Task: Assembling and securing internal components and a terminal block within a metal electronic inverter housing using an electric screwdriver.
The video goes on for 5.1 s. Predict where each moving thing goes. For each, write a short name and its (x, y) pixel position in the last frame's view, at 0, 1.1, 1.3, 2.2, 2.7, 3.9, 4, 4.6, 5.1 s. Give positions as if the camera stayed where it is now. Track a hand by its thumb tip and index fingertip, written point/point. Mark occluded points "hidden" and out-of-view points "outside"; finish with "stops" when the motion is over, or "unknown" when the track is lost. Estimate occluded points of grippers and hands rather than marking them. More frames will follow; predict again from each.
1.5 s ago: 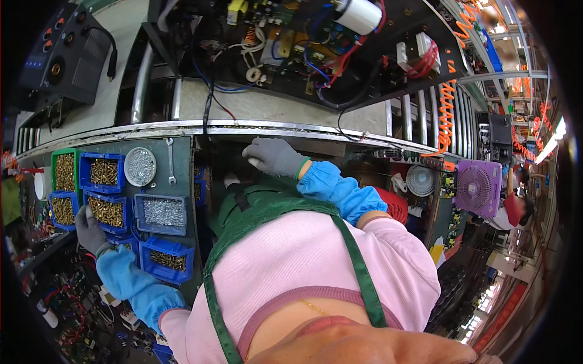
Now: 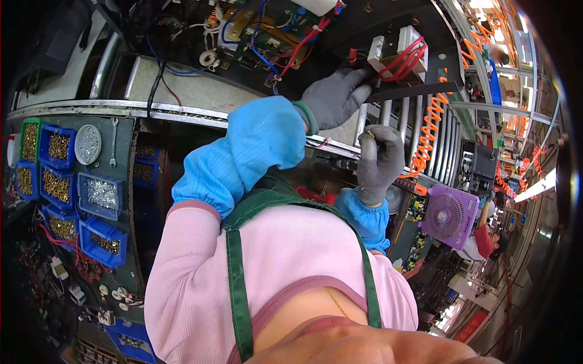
black terminal block with brass studs and red wires: (366, 73) (379, 72) (383, 74) (370, 71) (362, 75) hidden hidden (356, 80) (356, 80)
small brass screw: (371, 135) hidden hidden (407, 114) (401, 129) hidden hidden hidden hidden
left hand: (367, 90)/(365, 70) (382, 91)/(364, 65) (385, 88)/(363, 60) (357, 88)/(360, 78) (347, 96)/(350, 88) (360, 96)/(360, 80) (360, 98)/(362, 82) (201, 130)/(192, 110) (98, 188)/(97, 176)
right hand: (366, 137)/(373, 133) (411, 102)/(405, 92) (412, 101)/(405, 90) (412, 114)/(407, 106) (407, 132)/(401, 126) (316, 99)/(333, 80) (317, 99)/(333, 82) (315, 121)/(310, 121) (279, 131)/(276, 130)

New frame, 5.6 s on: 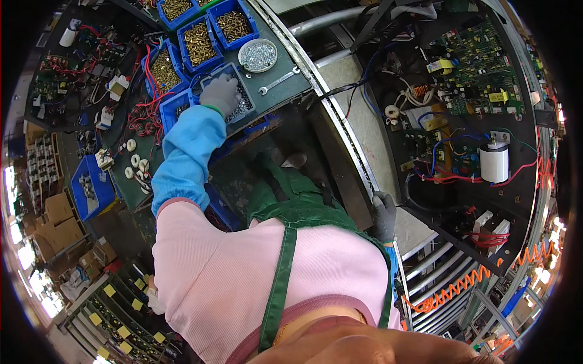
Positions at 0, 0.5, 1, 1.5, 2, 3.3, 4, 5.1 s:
left hand: (233, 93)/(234, 84) (219, 82)/(220, 78) (320, 104)/(324, 101) (451, 222)/(455, 217) (463, 223)/(466, 214) (464, 221)/(470, 212) (455, 209)/(455, 207) (451, 198)/(452, 199)
right hand: (376, 200)/(373, 196) (369, 200)/(369, 196) (407, 226)/(416, 220) (466, 265)/(472, 259) (451, 233)/(457, 234) (440, 234)/(450, 234) (439, 227)/(450, 226) (452, 222)/(456, 218)

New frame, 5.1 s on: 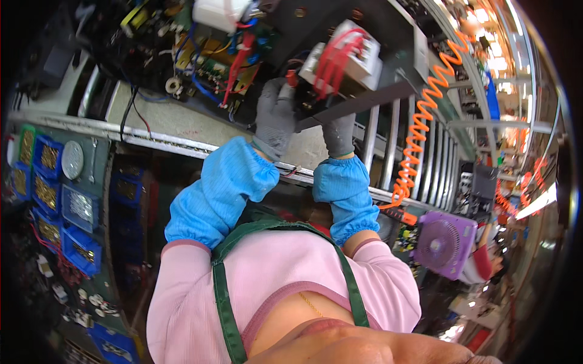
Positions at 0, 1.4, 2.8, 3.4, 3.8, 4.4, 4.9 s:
black terminal block with brass studs and red wires: (305, 98) (268, 133) (253, 159) (228, 172) (273, 140) (241, 153) (257, 153)
left hand: (285, 84)/(292, 83) (244, 122)/(249, 117) (238, 119)/(252, 102) (234, 123)/(245, 94) (147, 142)/(145, 120) (78, 205)/(78, 199) (70, 194)/(66, 194)
right hand: (322, 99)/(326, 91) (242, 151)/(265, 121) (266, 178)/(247, 140) (261, 197)/(239, 179) (279, 131)/(274, 120) (260, 168)/(248, 126) (276, 179)/(256, 125)

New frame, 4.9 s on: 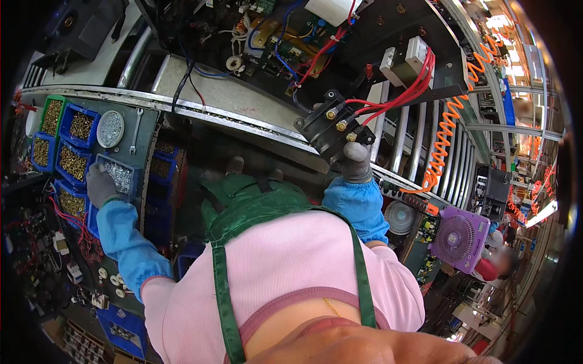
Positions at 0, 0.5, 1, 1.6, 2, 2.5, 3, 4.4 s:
black terminal block with brass studs and red wires: (335, 127) (330, 124) (327, 121) (327, 122) (325, 122) (325, 121) (324, 116) (322, 115)
small silver nut: hidden (294, 118) (293, 113) hidden hidden hidden (289, 100) hidden
left hand: (102, 163)/(97, 163) (288, 119)/(291, 119) (288, 117)/(289, 111) (286, 113)/(294, 102) (286, 112)/(293, 103) (286, 106)/(291, 99) (282, 101)/(288, 96) (282, 109)/(281, 97)
right hand: (352, 150)/(327, 105) (346, 145)/(320, 101) (341, 143)/(316, 102) (342, 143)/(317, 101) (340, 143)/(315, 100) (340, 141)/(315, 96) (337, 139)/(314, 93) (334, 135)/(315, 93)

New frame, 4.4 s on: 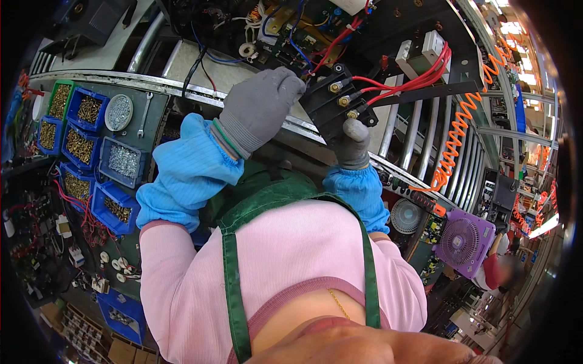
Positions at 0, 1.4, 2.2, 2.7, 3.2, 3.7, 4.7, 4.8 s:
black terminal block with brass studs and red wires: (338, 104) (338, 103) (340, 99) (350, 95) (349, 92) (353, 90) (335, 100) (335, 100)
left hand: (298, 95)/(298, 83) (299, 88)/(303, 84) (316, 130)/(311, 64) (331, 130)/(352, 72) (330, 119)/(349, 65) (337, 108)/(348, 59) (332, 129)/(360, 81) (331, 129)/(360, 82)
right hand: (349, 124)/(331, 82) (351, 125)/(329, 82) (346, 118)/(330, 82) (340, 112)/(335, 86) (334, 109)/(329, 87) (335, 104)/(338, 84) (326, 103)/(333, 95) (326, 99)/(331, 93)

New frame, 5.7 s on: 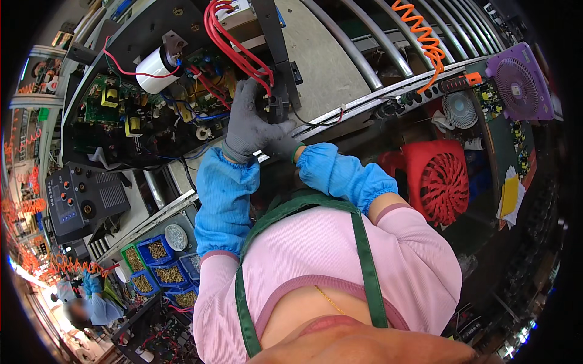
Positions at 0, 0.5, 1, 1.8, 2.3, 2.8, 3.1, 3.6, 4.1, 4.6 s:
black terminal block with brass studs and red wires: (273, 100) (265, 91) (259, 80) (268, 68) (267, 64) (258, 71) (241, 88) (254, 80) (257, 78) (258, 74)
left hand: (292, 125)/(270, 73) (277, 106)/(254, 66) (277, 90)/(249, 61) (273, 88)/(264, 63) (263, 99)/(263, 81) (246, 98)/(244, 82) (198, 95)/(208, 84) (203, 80)/(221, 62) (200, 81)/(218, 58) (232, 81)/(227, 61)
right hand: (257, 137)/(247, 132) (249, 138)/(245, 129) (266, 137)/(263, 127) (291, 110)/(291, 68) (288, 116)/(289, 73) (289, 116)/(286, 77) stops

